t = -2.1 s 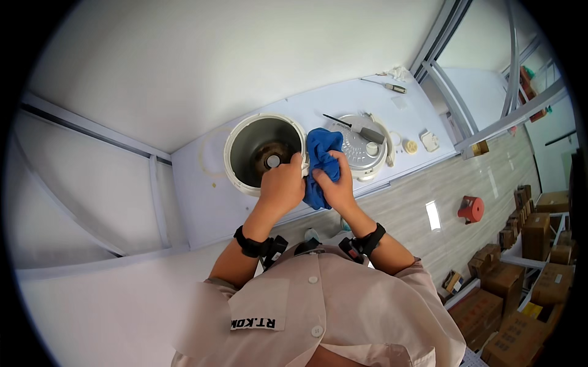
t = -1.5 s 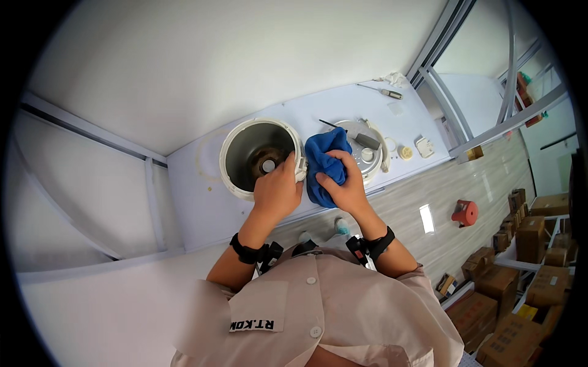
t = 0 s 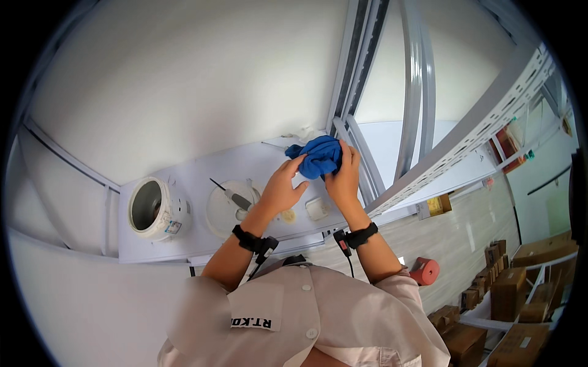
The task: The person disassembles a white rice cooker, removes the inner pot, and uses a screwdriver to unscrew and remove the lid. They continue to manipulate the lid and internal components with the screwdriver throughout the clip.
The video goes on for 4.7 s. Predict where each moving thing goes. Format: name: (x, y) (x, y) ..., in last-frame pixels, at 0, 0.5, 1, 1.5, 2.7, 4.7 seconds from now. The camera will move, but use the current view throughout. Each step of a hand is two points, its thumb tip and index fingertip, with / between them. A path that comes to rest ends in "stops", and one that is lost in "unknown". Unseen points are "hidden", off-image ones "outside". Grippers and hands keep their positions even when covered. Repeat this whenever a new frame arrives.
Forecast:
blue cloth: (318, 156) (315, 168) (320, 171) stops
small white plastic hinge cover: (317, 208) (317, 208) (316, 205) (316, 201) (202, 221) (186, 221)
left hand: (307, 182)/(305, 155) (296, 203)/(298, 187) (319, 225)/(314, 201) (318, 220)/(313, 192) (177, 225)/(175, 213) (181, 226)/(169, 198)
right hand: (330, 169)/(341, 140) (316, 180)/(330, 152) (331, 187)/(341, 163) (319, 211)/(323, 181) (199, 236)/(202, 207) (182, 233)/(185, 213)

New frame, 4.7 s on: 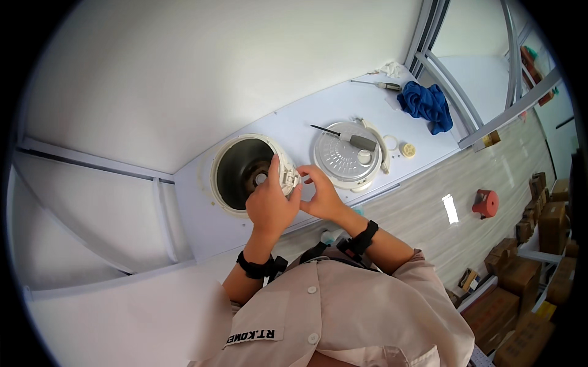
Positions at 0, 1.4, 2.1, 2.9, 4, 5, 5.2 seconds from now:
left hand: (298, 187)/(274, 156) (298, 188)/(274, 157) (296, 193)/(273, 156) (300, 191)/(275, 157) (298, 182)/(277, 155) (295, 183)/(280, 176) (296, 183)/(281, 175)

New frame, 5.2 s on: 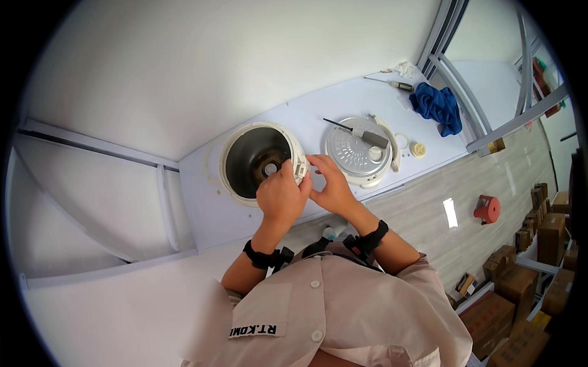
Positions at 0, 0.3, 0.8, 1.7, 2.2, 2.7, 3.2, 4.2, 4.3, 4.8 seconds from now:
small white plastic hinge cover: (306, 170) (306, 170) (297, 178) stops
large grey-handled screwdriver: (364, 135) (364, 135) (361, 134) (365, 134) (379, 143) (392, 140) (408, 144) (432, 150) (431, 150) (428, 169)
left hand: (307, 175)/(292, 166) (307, 175)/(292, 166) (307, 177)/(290, 166) (340, 186)/(340, 170) (357, 149)/(352, 140) (352, 144)/(351, 143) (352, 138)/(345, 132) (363, 154)/(359, 149) (362, 156)/(358, 149) (356, 165)/(355, 158)
right hand: (304, 187)/(307, 157) (303, 186)/(307, 157) (359, 155)/(363, 138) (369, 150)/(375, 138) (388, 157)/(390, 147) (406, 150)/(403, 139) (424, 153)/(418, 138) (451, 157)/(451, 140) (451, 158)/(452, 142) (439, 181)/(447, 158)

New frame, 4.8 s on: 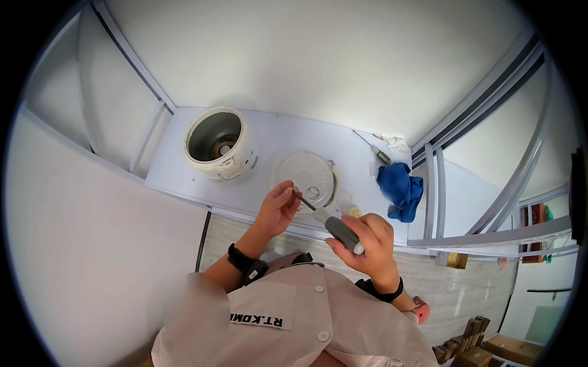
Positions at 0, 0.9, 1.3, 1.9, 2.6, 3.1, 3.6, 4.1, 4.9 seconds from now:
large grey-handled screwdriver: (329, 221) (285, 215) (270, 215) (262, 212) stops
left hand: (287, 189)/(290, 184) (248, 181)/(252, 181) (238, 177)/(244, 177) (240, 174)/(245, 175) (253, 195)/(258, 191) (258, 214)/(268, 203) (264, 218)/(273, 208) (265, 216)/(274, 208) (261, 211)/(268, 204)
right hand: (333, 237)/(345, 219) (293, 236)/(287, 213) (275, 235)/(271, 211) (265, 232)/(265, 209) (261, 233)/(267, 208) (272, 227)/(278, 217) (269, 232)/(277, 222) (269, 230)/(279, 223) (264, 227)/(275, 216)

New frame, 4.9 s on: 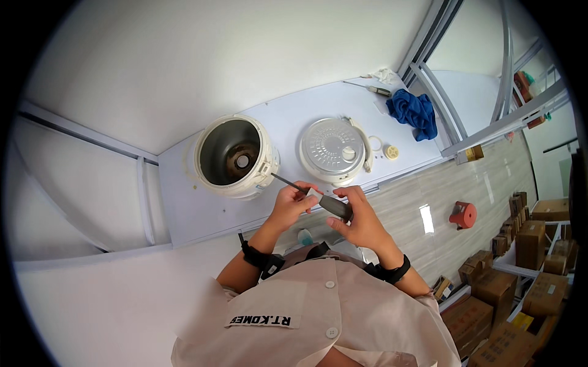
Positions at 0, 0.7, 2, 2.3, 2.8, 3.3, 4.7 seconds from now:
white rice cooker body: (236, 156) (236, 156) (236, 156) (236, 156) (232, 153) (244, 157) (263, 168)
large grey-handled screwdriver: (319, 198) (319, 196) (327, 197) (327, 200) (254, 193) (267, 186) (375, 150)
left hand: (315, 198)/(316, 188) (316, 194)/(316, 189) (322, 201)/(321, 190) (320, 207)/(317, 189) (250, 184)/(238, 173) (269, 195)/(255, 181) (306, 205)/(304, 204)
right hand: (333, 210)/(336, 194) (330, 213)/(337, 192) (338, 215)/(338, 194) (332, 211)/(334, 197) (268, 195)/(246, 175) (276, 194)/(269, 181) (363, 160)/(369, 156)

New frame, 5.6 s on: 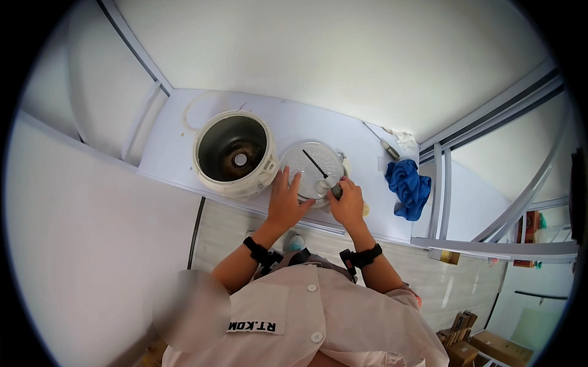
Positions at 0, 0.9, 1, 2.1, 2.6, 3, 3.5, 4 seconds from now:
large grey-handled screwdriver: (330, 182) (351, 168) (354, 168) (284, 222) (245, 205) (251, 204) (260, 204) (279, 195)
round metal inner lid plate: (311, 170) (319, 164) (319, 164) (258, 157) (230, 150) stops
left hand: (312, 201)/(298, 175) (317, 202)/(308, 172) (318, 202)/(309, 171) (216, 167)/(216, 146) (204, 165)/(199, 152) (211, 167)/(202, 147) stops
right hand: (329, 194)/(337, 185) (339, 181)/(347, 173) (340, 180)/(348, 173) (282, 196)/(284, 197) (251, 185)/(242, 183) (263, 192)/(248, 184) (273, 197)/(261, 184) (281, 197)/(279, 187)

